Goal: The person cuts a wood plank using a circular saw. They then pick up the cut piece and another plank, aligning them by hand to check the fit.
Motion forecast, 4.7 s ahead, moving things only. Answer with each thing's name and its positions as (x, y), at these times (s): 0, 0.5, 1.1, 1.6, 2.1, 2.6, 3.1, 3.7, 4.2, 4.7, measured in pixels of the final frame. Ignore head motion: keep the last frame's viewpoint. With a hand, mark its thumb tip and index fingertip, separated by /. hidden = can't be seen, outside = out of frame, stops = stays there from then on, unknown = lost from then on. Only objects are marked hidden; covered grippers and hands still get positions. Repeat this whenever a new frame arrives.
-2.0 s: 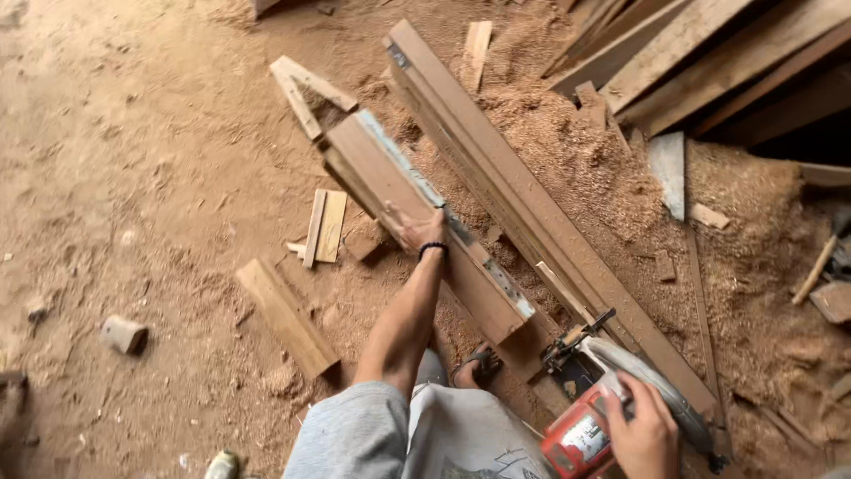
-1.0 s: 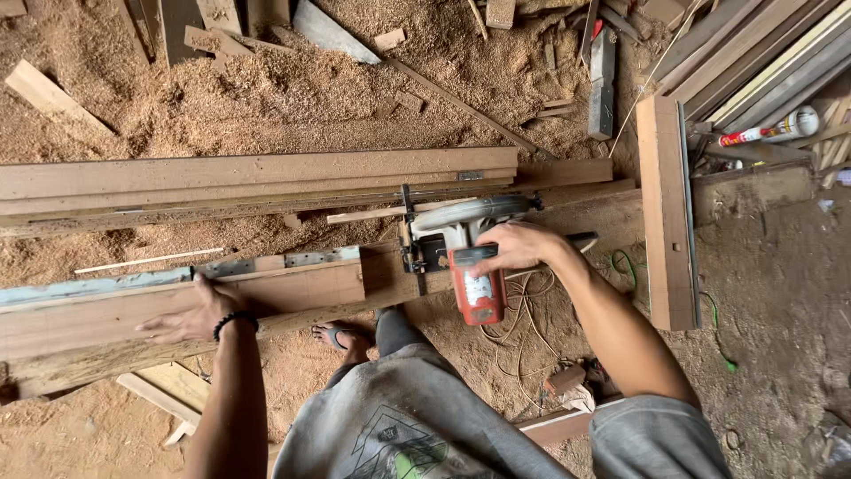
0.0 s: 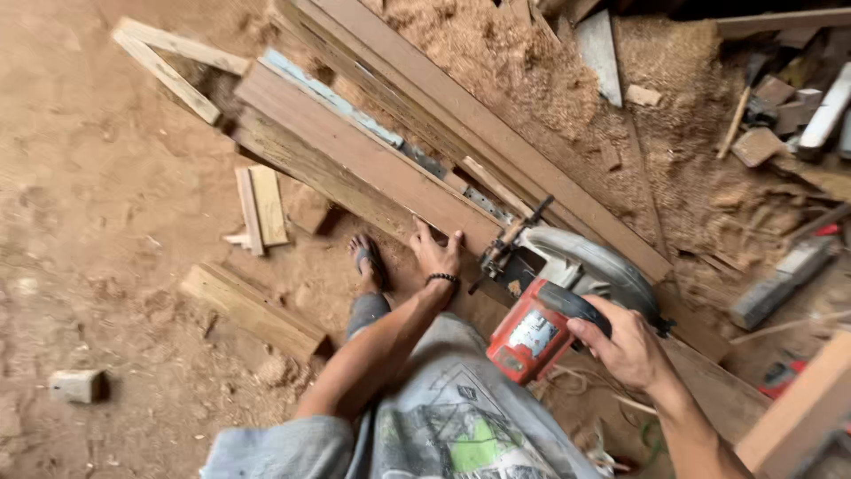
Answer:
red and grey circular saw: (558, 293) (549, 277) (546, 270) (542, 267) (522, 256) (493, 238) (461, 217) (429, 198) (396, 177) (370, 160)
left hand: (459, 230)/(412, 217) (500, 269)/(484, 265) (489, 265)/(485, 261) (486, 263)/(482, 260) (468, 252)/(463, 251) (438, 236)/(433, 234) (411, 221)/(407, 218) (384, 202)/(380, 198) (359, 188)/(356, 183) (341, 174)/(338, 169)
right hand: (575, 321)/(573, 319) (556, 302)/(571, 321) (548, 298)/(565, 319) (540, 296)/(561, 315) (524, 283)/(541, 295) (483, 256)/(498, 259) (437, 229)/(458, 235) (391, 201)/(417, 209) (346, 168)/(378, 182) (304, 137)/(343, 160)

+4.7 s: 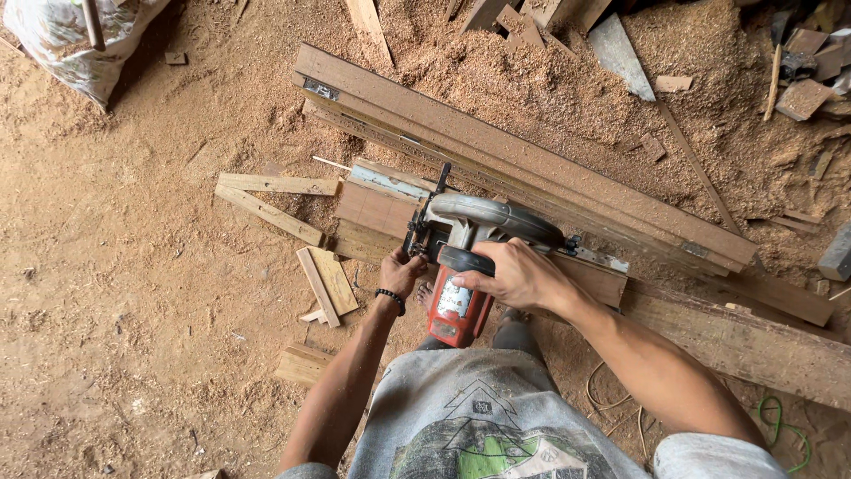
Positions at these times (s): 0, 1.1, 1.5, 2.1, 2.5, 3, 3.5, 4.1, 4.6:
red and grey circular saw: (472, 250) (403, 237) (381, 233) (356, 220) (346, 215) (328, 209) (389, 224) (690, 308) (776, 344)
long thin wood strip: hidden hidden hidden hidden hidden hidden hidden (434, 220) (396, 196)
left hand: (427, 257)/(421, 252) (362, 248)/(359, 240) (342, 245)/(341, 236) (323, 230)/(321, 224) (311, 222)/(310, 219) (288, 216)/(290, 212) (342, 210)/(335, 192) (514, 235)/(522, 228) (506, 204)/(504, 207)
right hand: (453, 272)/(479, 275) (366, 250)/(398, 251) (336, 237)/(366, 235) (289, 210)/(328, 220) (275, 205)/(314, 215) (252, 197)/(293, 205) (353, 251)/(371, 235) (698, 336)/(690, 321) (800, 374)/(805, 378)

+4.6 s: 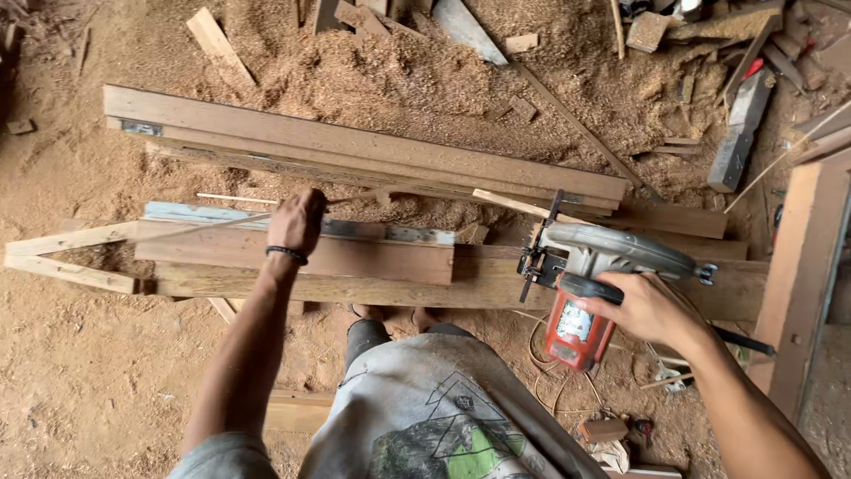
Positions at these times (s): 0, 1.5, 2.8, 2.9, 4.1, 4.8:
red and grey circular saw: (596, 277) (622, 278) stops
brown plank with pale blue painted edge: (298, 245) (309, 249) (309, 285) (310, 293) (317, 305) (425, 240)
long thin wood strip: (273, 216) (433, 39) stops
left hand: (319, 203)/(319, 206) (327, 229)/(254, 249) (293, 284)/(260, 288) (291, 285)/(256, 294) (310, 291)/(290, 294) (442, 315)/(381, 248)
right hand: (583, 304)/(597, 306) (437, 223)/(434, 206) (405, 312)/(418, 290) (402, 317)/(417, 300) (405, 327)/(421, 321) (467, 330)/(473, 317)

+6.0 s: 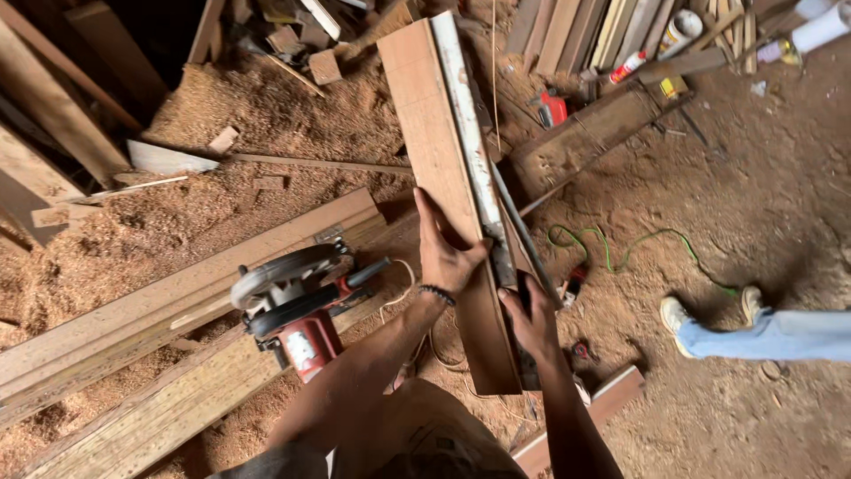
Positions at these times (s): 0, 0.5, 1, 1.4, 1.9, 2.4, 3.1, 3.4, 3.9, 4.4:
red and grey circular saw: (293, 313) (293, 313) (293, 313) (293, 313) (293, 313) (293, 313) (293, 313) (293, 313) (293, 313) (309, 300)
brown plank with pale blue painted edge: (459, 206) (475, 196) (484, 202) (492, 202) (563, 186) (612, 145) (625, 122) (617, 127) (602, 117) (668, 302)
brown plank with dark grey edge: (524, 242) (524, 242) (529, 222) (533, 208) (538, 191) (585, 143) (597, 128) (593, 134) (580, 131) (647, 322)
left hand: (491, 241)/(409, 184) (494, 208)/(429, 170) (491, 197)/(436, 176) (510, 222)/(461, 203) (567, 219)/(530, 188) (612, 211)/(580, 192) (606, 223)/(589, 203) (593, 230)/(578, 212) (503, 253)/(482, 239) (353, 317)/(321, 317)
right hand: (507, 288)/(514, 279) (509, 242)/(514, 242) (513, 224)/(519, 226) (528, 230)/(526, 234) (593, 231)/(595, 245) (636, 168)/(625, 176) (610, 176)/(642, 137) (609, 182)/(642, 141) (597, 176)/(610, 123) (479, 196)/(484, 165)

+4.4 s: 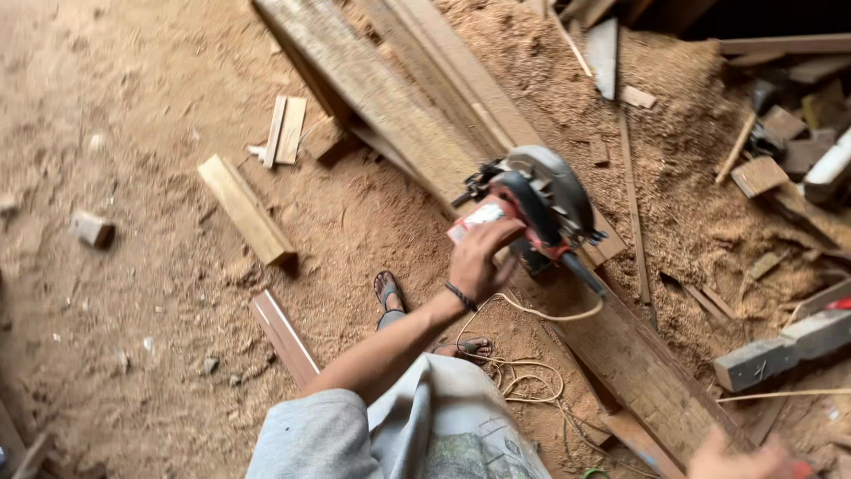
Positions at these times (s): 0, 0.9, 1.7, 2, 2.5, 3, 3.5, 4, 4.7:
red and grey circular saw: (525, 210) (557, 250) (562, 258) stops
thick yellowish wooden plank: (246, 209) (246, 209) (246, 209) (246, 209) (246, 209) (266, 223) (242, 209) (227, 212) (282, 61)
left hand: (520, 255)/(517, 225) (495, 308)/(514, 260) (298, 349)/(294, 362) (306, 358)/(307, 368) (248, 265)/(251, 266) (282, 260)/(279, 271) (261, 248)/(267, 263) (233, 235)/(239, 251) (259, 182)/(256, 147)
right hand: (686, 383)/(737, 386) (545, 255)/(562, 270) (402, 205)/(411, 184) (335, 232)/(339, 214) (275, 264)/(282, 254) (281, 263)/(296, 250) (257, 248)/(281, 238) (235, 228)/(237, 229) (263, 186)/(290, 163)

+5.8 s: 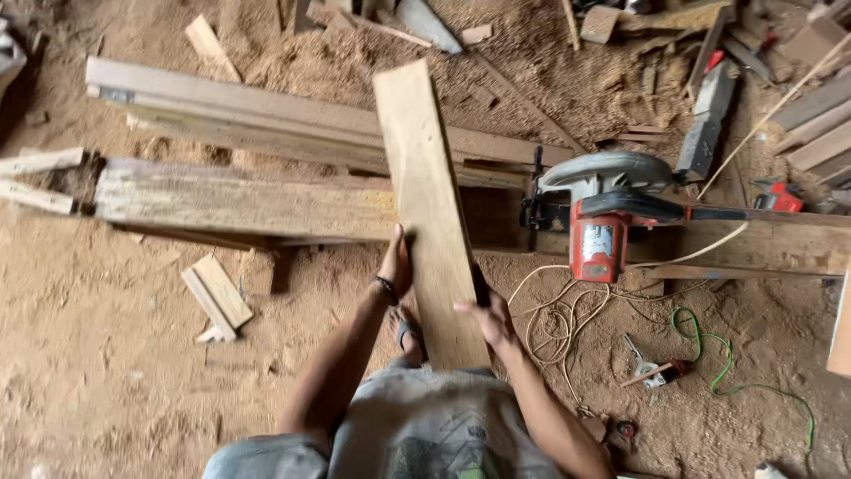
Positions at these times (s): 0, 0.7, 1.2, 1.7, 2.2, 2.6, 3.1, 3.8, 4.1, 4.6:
thick yellowish wooden plank: (429, 220) (778, 173) (792, 241) (787, 238) (794, 164) (561, 83) (275, 178) (284, 217) (324, 210) (292, 194)
left hand: (401, 226)/(409, 235) (797, 263)/(763, 213) (818, 291)/(766, 245) (778, 289)/(741, 256) (804, 247)/(751, 195) (627, 218)/(551, 185) (301, 244)/(264, 232) (282, 243)/(290, 232) (338, 216)/(304, 238) (347, 186)/(287, 201)
right hand: (455, 309)/(467, 285) (742, 345)/(786, 292) (749, 352)/(759, 330) (781, 313)/(800, 296) (779, 265)/(773, 242) (615, 207)/(599, 183) (392, 253)/(377, 210) (372, 251)/(345, 213) (393, 219)/(386, 200) (384, 207)/(368, 192)

